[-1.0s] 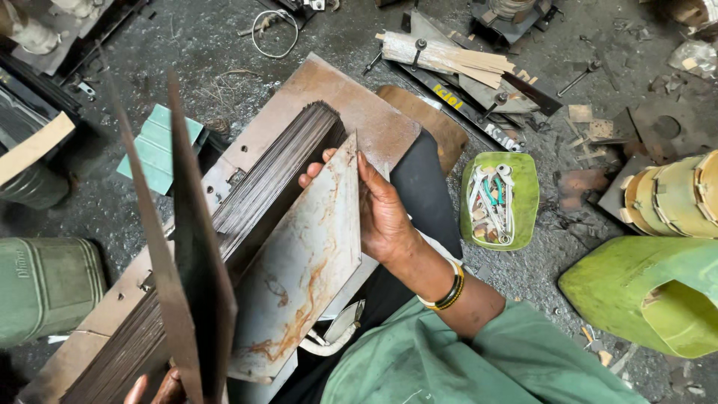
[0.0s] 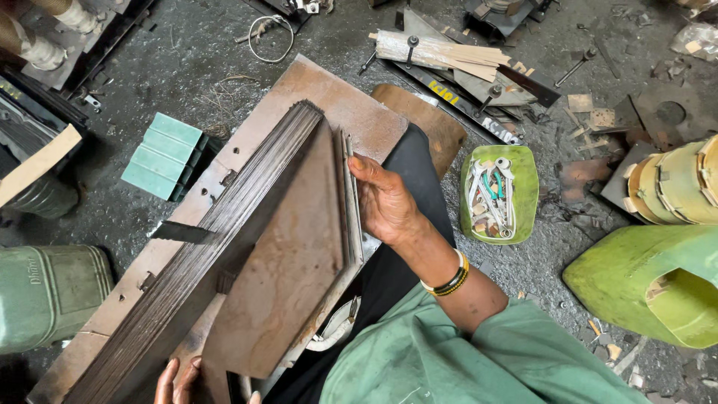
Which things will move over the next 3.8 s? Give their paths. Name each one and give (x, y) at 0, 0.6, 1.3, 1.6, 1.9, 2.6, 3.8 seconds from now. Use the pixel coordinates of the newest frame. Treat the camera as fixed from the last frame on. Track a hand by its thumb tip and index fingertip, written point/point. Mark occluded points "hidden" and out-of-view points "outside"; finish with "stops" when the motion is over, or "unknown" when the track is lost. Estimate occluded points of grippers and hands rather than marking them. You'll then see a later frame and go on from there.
bunch of brown trapezoid steel laminations: (280, 275) (279, 275) (281, 284) (311, 283) (309, 313) (333, 308) (304, 330)
left hand: (254, 379)/(187, 348) (256, 385)/(187, 347) (258, 381)/(191, 348) (284, 374)/(220, 350) (308, 370)/(250, 340) (342, 367)/(254, 328) (315, 360)/(270, 337)
right hand: (355, 160)/(332, 158) (349, 166)/(332, 158) (365, 173)/(342, 162) (382, 185)/(351, 159) (408, 192)/(402, 149) (445, 193)/(440, 172) (335, 323)/(307, 291)

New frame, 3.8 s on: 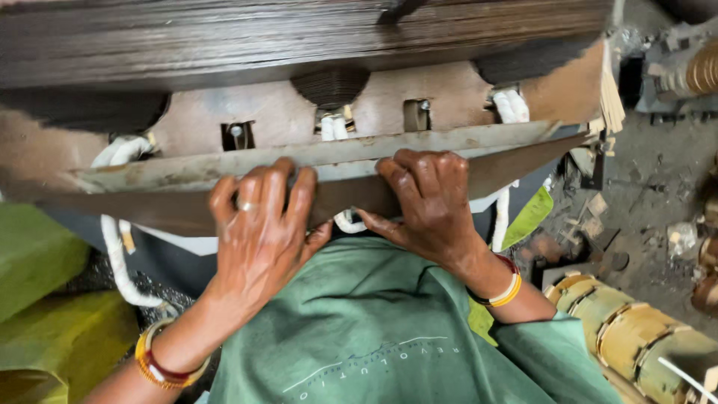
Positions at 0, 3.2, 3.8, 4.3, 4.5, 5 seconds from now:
bunch of brown trapezoid steel laminations: (342, 193) (396, 47) hidden hidden hidden hidden
black flat metal blade: (401, 8) (401, 8) (401, 8) (401, 8) outside (483, 78)
left hand: (324, 225)/(313, 171) (282, 61)/(286, 64) (296, 66)/(294, 71) (288, 58)/(291, 57) (292, 53)/(292, 60) (292, 50)/(293, 53)
right hand: (365, 210)/(385, 163) (606, 46)/(612, 23) (602, 54)/(595, 26) (496, 44)/outside outside (440, 70)/(468, 62)

